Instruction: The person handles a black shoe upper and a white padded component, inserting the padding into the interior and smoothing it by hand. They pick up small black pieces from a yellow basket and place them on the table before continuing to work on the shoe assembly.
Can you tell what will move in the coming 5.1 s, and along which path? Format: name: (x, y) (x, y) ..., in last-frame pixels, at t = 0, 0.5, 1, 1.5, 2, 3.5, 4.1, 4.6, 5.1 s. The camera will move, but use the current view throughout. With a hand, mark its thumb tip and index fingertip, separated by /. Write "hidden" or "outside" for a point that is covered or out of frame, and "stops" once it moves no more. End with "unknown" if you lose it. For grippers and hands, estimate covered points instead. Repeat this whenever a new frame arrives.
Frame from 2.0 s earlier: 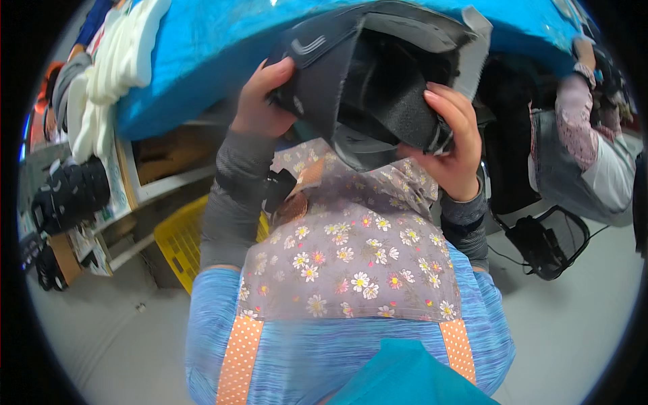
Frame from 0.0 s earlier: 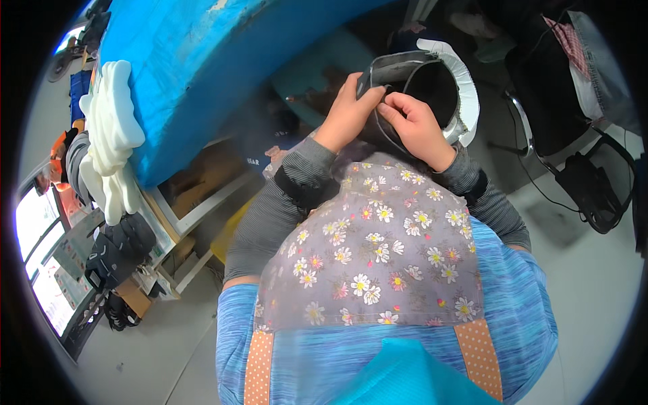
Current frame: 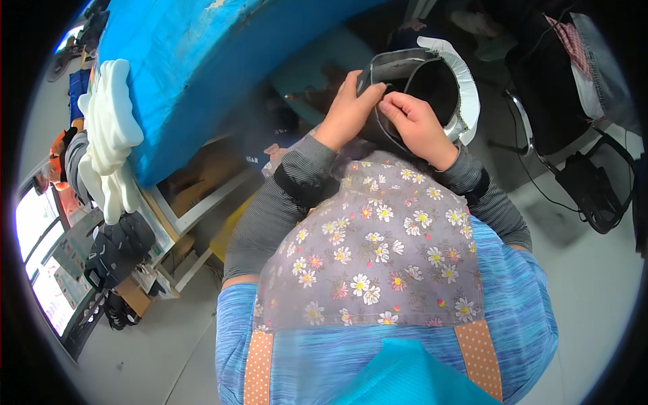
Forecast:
black shoe upper: (417, 91) (410, 90) (407, 95) (406, 92) (389, 110) (374, 138) (380, 131) (378, 141) (378, 138)
left hand: (376, 85)/(369, 75) (374, 86)/(365, 79) (375, 87)/(363, 79) (375, 82)/(357, 76) (355, 136)/(331, 90) (341, 137)/(350, 101) (346, 119)/(348, 82) (351, 119)/(362, 96) (344, 115)/(358, 86)
right hand: (383, 104)/(382, 113) (381, 117)/(380, 111) (383, 123)/(383, 116) (367, 121)/(383, 123) (385, 155)/(352, 132) (369, 125)/(382, 129) (364, 125)/(375, 113) (370, 110)/(381, 112) (367, 130)/(381, 135)

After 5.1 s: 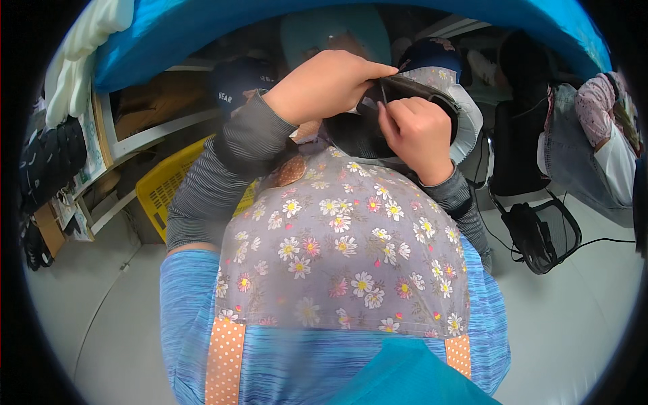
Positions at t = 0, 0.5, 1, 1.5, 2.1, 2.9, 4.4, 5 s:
black shoe upper: (390, 119) (388, 122) (394, 120) (385, 121) (384, 118) (383, 117) (429, 88) (426, 62)
left hand: (366, 84)/(395, 66) (369, 86)/(375, 77) (370, 90)/(379, 79) (362, 88)/(370, 77) (370, 96)/(371, 78) (363, 97)/(367, 79) (403, 48)/(383, 35) (424, 167)/(420, 156)
right hand: (383, 107)/(395, 118) (382, 109)/(400, 110) (371, 142)/(383, 142) (409, 110)/(414, 110) (398, 109)/(406, 105) (421, 105)/(432, 105) (544, 61)/(535, 57) (486, 114)/(497, 80)

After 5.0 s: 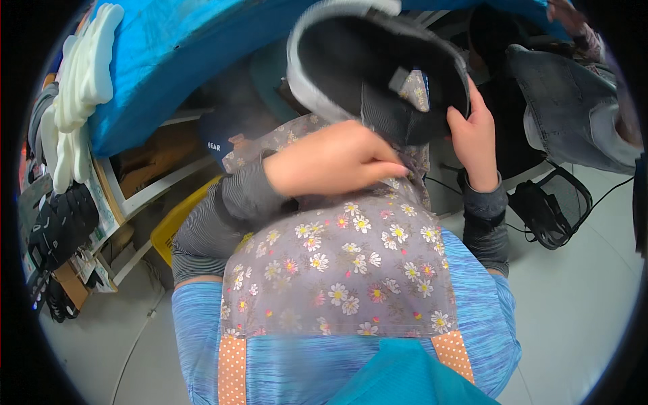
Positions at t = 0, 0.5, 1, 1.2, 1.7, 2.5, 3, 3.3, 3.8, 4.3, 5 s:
black shoe upper: (383, 73) (377, 125) (375, 127) (374, 127) (376, 141) (373, 145) (371, 140) (373, 137) (379, 136) (379, 135) (376, 123)
left hand: (396, 180)/(392, 169) (397, 136)/(377, 131) (418, 134)/(379, 122) (404, 128)/(387, 123) (390, 119)/(381, 118) (396, 114)/(379, 114) (380, 110)/(365, 112) (393, 127)/(364, 121) (376, 118)/(373, 114) (382, 115)/(373, 115) (399, 149)/(384, 139)
right hand: (453, 107)/(457, 69) (434, 127)/(427, 99) (429, 125)/(419, 101) (430, 124)/(419, 96) (418, 128)/(411, 104) (411, 120)/(411, 112) (398, 107)/(396, 97) (401, 101)/(397, 87) (414, 116)/(403, 99) (403, 119)/(399, 102) (403, 106)/(396, 87)

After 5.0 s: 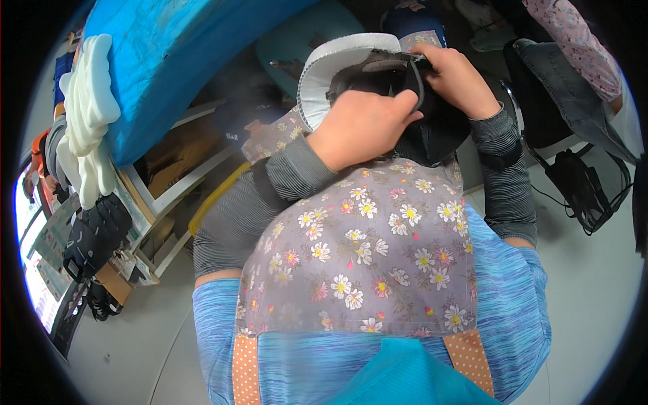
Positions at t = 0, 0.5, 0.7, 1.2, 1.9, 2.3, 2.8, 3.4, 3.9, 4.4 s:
black shoe upper: (390, 93) (391, 92) (389, 93) (389, 93) (390, 98) (393, 99) (391, 90) (387, 90) (386, 85) (441, 71)
left hand: (416, 120)/(398, 110) (362, 59)/(345, 53) (358, 52)/(350, 38) (355, 58)/(342, 56) (397, 89)/(387, 87) (392, 93)/(386, 88) (361, 45)/(352, 29) (349, 50)/(322, 46) (331, 45)/(327, 26) (321, 35)/(337, 29)
right hand: (420, 71)/(409, 51) (422, 72)/(416, 62) (418, 68)/(415, 54) (404, 61)/(406, 49) (428, 63)/(414, 46) (441, 69)/(422, 54) (423, 70)/(421, 55) (405, 56)/(414, 52) (413, 59)/(416, 52) (467, 37)/(468, 37)

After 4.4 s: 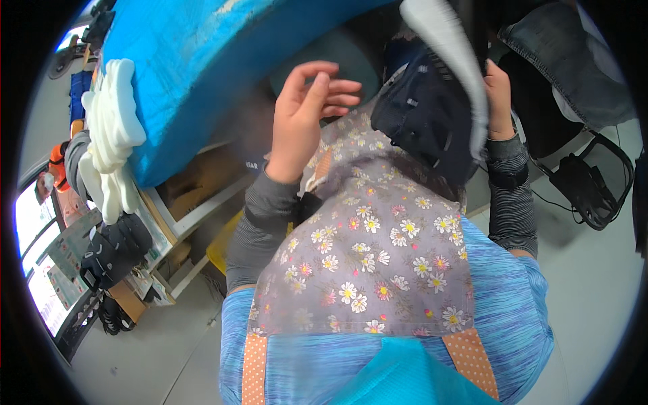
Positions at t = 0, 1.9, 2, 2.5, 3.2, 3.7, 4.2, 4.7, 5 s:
black shoe upper: (435, 96) (254, 221) (260, 190) (276, 215) (204, 216) (211, 173) (277, 194) (406, 104) (410, 115)
left hand: (326, 75)/(339, 68) (199, 107)/(204, 84) (197, 99)/(230, 77) (210, 110)/(253, 79) (181, 120)/(214, 92) (216, 113)/(235, 79) (250, 97)/(257, 79) (337, 78)/(331, 65) (367, 139)/(352, 129)
right hand: (455, 61)/(456, 61) (269, 142)/(292, 67) (290, 148)/(299, 80) (265, 110)/(298, 85) (273, 133)/(294, 107) (268, 87)/(291, 68) (274, 81)/(290, 58) (322, 25)/outside (341, 47)/(343, 42)

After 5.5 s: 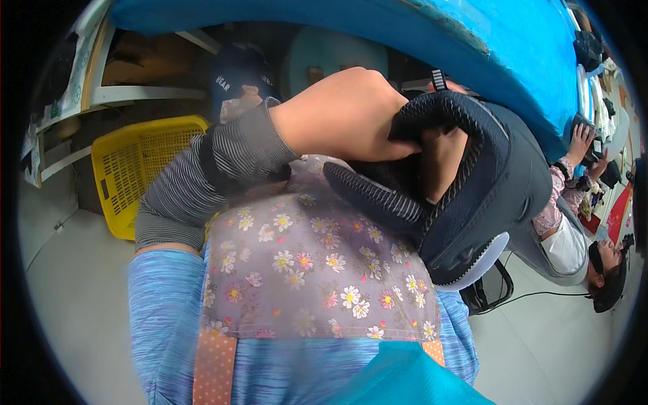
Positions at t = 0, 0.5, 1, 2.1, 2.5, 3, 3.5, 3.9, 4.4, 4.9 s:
black shoe upper: (456, 182) (475, 185) (454, 222) (450, 230) (457, 209) (456, 223) (454, 219) (448, 237) (445, 219) (433, 180)
left hand: (410, 156)/(394, 132) (425, 214)/(421, 178) (411, 210)/(385, 179) (414, 193)/(405, 190) (413, 161)/(409, 161) (411, 194)/(388, 190) (408, 168)/(396, 163) (408, 192)/(406, 180) (408, 175)/(411, 165) (382, 136)/(376, 117)
right hand: (455, 111)/(448, 111) (448, 122)/(435, 142) (414, 160)/(440, 124) (408, 175)/(442, 150) (410, 203)/(414, 186) (408, 207)/(401, 191) (428, 211)/(441, 196) (409, 172)/(413, 146) (420, 153)/(418, 125) (448, 131)/(458, 98)

